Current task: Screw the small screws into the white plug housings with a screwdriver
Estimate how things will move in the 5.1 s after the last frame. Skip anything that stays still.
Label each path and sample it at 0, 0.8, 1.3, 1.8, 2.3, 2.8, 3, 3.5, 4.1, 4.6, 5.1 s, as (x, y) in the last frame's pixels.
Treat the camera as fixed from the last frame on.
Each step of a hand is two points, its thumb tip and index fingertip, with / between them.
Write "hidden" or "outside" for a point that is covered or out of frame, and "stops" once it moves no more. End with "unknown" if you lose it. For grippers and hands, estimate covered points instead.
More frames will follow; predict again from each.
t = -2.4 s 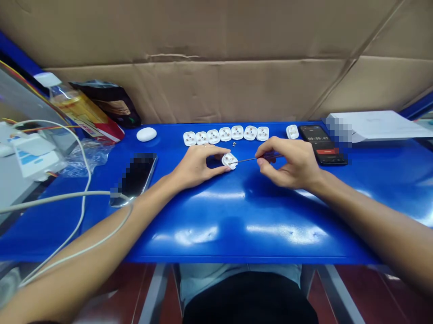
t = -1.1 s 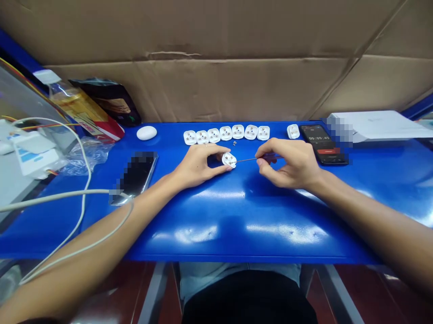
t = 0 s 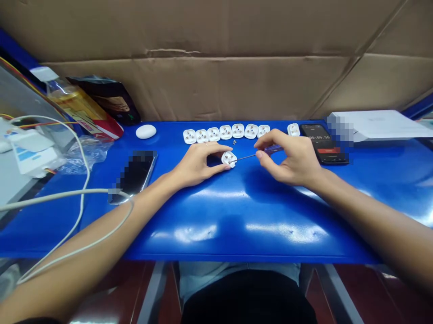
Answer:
right hand: (259, 154)/(258, 153) (258, 157)/(254, 154) (258, 158)/(254, 154) (258, 157)/(255, 154) (256, 157)/(254, 153) (256, 153)/(254, 148) (256, 152)/(256, 152) (257, 155)/(254, 148) (257, 156)/(253, 144) (257, 153)/(257, 143) (259, 157)/(257, 142)

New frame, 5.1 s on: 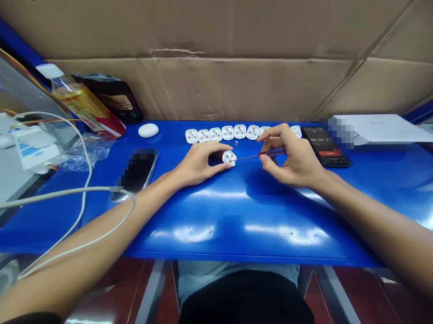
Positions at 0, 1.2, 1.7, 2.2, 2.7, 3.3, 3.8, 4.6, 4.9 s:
thin screwdriver with purple-red handle: (259, 155) (259, 153) (259, 156) (258, 154) (259, 155) (260, 153) (260, 153) (261, 142) (261, 143)
right hand: (261, 158)/(259, 143) (259, 154)/(257, 142) (258, 150)/(258, 144) (260, 150)/(258, 141) (259, 151)/(259, 140) (262, 143)/(261, 141) stops

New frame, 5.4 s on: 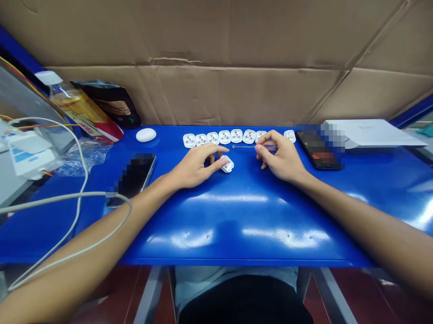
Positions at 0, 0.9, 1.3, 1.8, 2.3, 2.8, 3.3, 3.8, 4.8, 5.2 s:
thin screwdriver with purple-red handle: (257, 148) (254, 151) (255, 149) (256, 151) (257, 155) (259, 162) (258, 161) (257, 160) stops
small metal screw: (233, 148) (225, 151) (225, 148) (227, 150) (229, 154) (234, 163) (235, 162) (234, 162) hidden hidden
left hand: (230, 161)/(231, 153) (231, 154)/(225, 151) (232, 152)/(224, 148) (232, 152)/(225, 149) (234, 158)/(229, 154) (233, 171)/(232, 159) stops
right hand: (255, 147)/(260, 146) (253, 151)/(258, 153) (255, 148)/(262, 150) (255, 153)/(259, 153) (256, 158)/(260, 156) (261, 163)/(266, 164) (261, 162)/(263, 163) (260, 163)/(262, 163) (258, 162)/(258, 151) (256, 157)/(256, 149)

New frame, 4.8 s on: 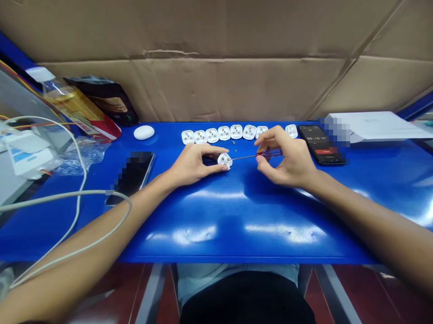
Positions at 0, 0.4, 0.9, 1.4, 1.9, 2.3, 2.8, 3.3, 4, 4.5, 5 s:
right hand: (257, 158)/(258, 147) (255, 153)/(255, 144) (255, 150)/(257, 142) (256, 150)/(257, 147) (256, 150)/(258, 145) (255, 149)/(257, 147) (257, 152)/(254, 142) (254, 152)/(254, 146) (256, 153)/(255, 140) (253, 152)/(254, 150) (252, 158)/(251, 143)

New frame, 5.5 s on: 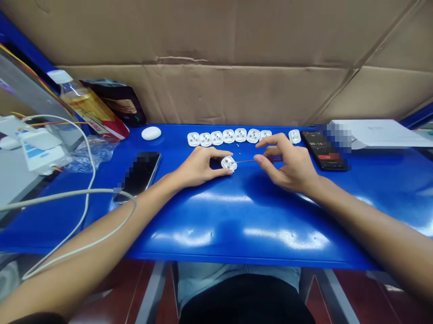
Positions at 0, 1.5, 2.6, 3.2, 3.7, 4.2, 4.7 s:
thin screwdriver with purple-red handle: (258, 160) (258, 159) (254, 152) (259, 168) (282, 152) (286, 144) (307, 138)
white plug housing: (229, 164) (229, 163) (230, 158) (245, 164) (276, 148) (279, 135) (278, 135)
left hand: (236, 173)/(238, 158) (235, 172)/(236, 156) (235, 165)/(237, 143) (240, 175)/(242, 150) stops
right hand: (256, 160)/(258, 147) (258, 159)/(260, 154) (257, 159)/(244, 153) (246, 173)/(244, 158) (278, 154)/(280, 146) (280, 143)/(280, 131) (291, 141)/(300, 143)

